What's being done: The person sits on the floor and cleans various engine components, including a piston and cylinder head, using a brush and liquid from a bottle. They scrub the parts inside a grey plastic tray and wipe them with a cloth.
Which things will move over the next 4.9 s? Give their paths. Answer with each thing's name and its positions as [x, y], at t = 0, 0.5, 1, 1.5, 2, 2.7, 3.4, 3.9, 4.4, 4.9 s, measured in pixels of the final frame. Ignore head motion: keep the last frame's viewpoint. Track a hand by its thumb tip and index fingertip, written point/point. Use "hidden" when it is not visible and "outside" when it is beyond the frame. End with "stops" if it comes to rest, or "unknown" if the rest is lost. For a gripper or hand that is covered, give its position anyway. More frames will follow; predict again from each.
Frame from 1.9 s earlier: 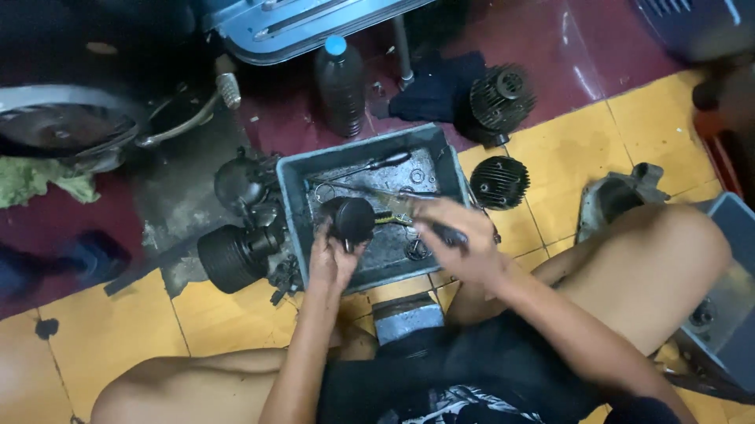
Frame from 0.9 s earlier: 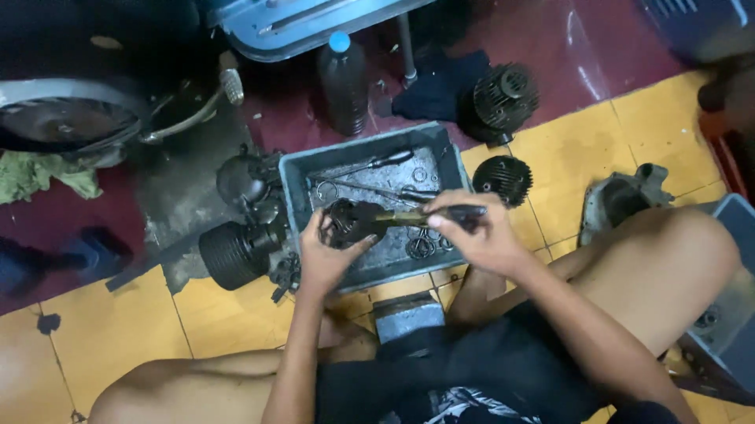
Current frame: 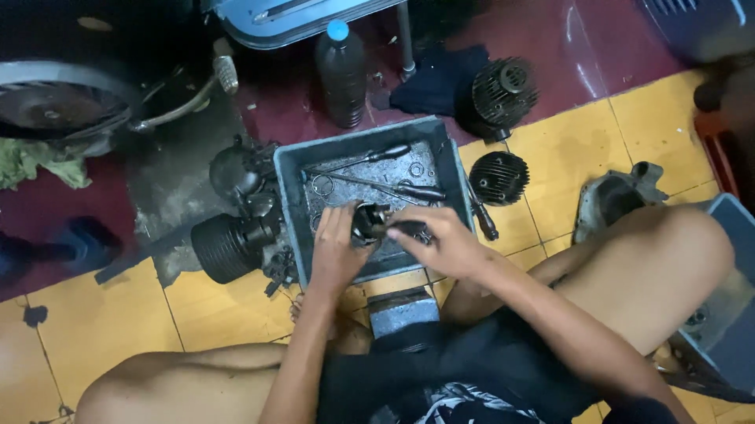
dark metal piston: [368, 223] [373, 224] [374, 222] [361, 220] [363, 218] [396, 223] [386, 230] [390, 232] [394, 231] [398, 231]
dark-handled paintbrush: [399, 228] [401, 232] [406, 224] [427, 212] hidden hidden hidden hidden hidden hidden
left hand: [379, 236]/[361, 202] [379, 238]/[365, 203] [383, 232]/[366, 200] [378, 234]/[356, 201] [384, 224]/[356, 198] [406, 246]/[382, 194] [390, 236]/[382, 215] [385, 243]/[375, 221] [388, 241]/[384, 220] [388, 235]/[382, 214]
right hand: [390, 235]/[383, 228] [388, 241]/[383, 232] [401, 227]/[394, 225] [434, 209]/[431, 206] [403, 218]/[416, 184] [402, 227]/[405, 208] [403, 222]/[397, 193] [399, 235]/[396, 205] [405, 232]/[402, 203] [408, 226]/[404, 204]

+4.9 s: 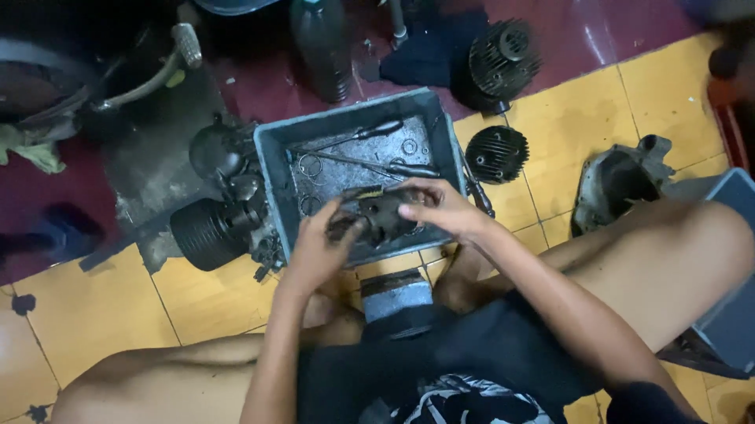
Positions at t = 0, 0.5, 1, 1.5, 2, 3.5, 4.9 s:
dark metal piston: [385, 218] [385, 226] [292, 200] [302, 198] [358, 210] [345, 211] [347, 204]
dark-handled paintbrush: hidden hidden [341, 236] [390, 188] [439, 177] [417, 219] [412, 203]
left hand: [372, 224]/[366, 201] [401, 254]/[381, 208] [323, 209]/[274, 180] [331, 202]/[285, 173] [370, 231]/[349, 191] [340, 202]/[335, 206] [324, 196]/[338, 201]
right hand: [395, 212]/[392, 187] [398, 201]/[380, 197] [351, 235]/[353, 234] [383, 195]/[383, 182] [442, 180]/[441, 173] [416, 224]/[414, 217] [413, 217]/[406, 213]

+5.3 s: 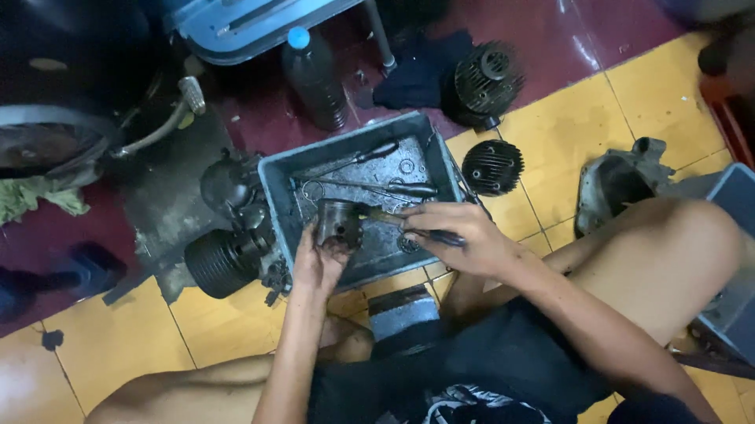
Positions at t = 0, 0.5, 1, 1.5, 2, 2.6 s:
dark metal piston: [340, 225] [346, 228] [348, 231] [359, 237] [393, 216] [370, 235]
dark-handled paintbrush: [407, 224] [404, 232] [424, 196] [388, 230] [356, 261] hidden
left hand: [308, 214]/[325, 222] [318, 219]/[337, 220] [356, 242]/[341, 212] [379, 263]/[340, 215] [229, 245]/[288, 192] [351, 236]/[352, 224]
right hand: [408, 239]/[399, 229] [403, 243]/[397, 242] [429, 198]/[426, 188] [390, 239]/[381, 197] [404, 223]/[399, 193] [384, 260]/[371, 219]

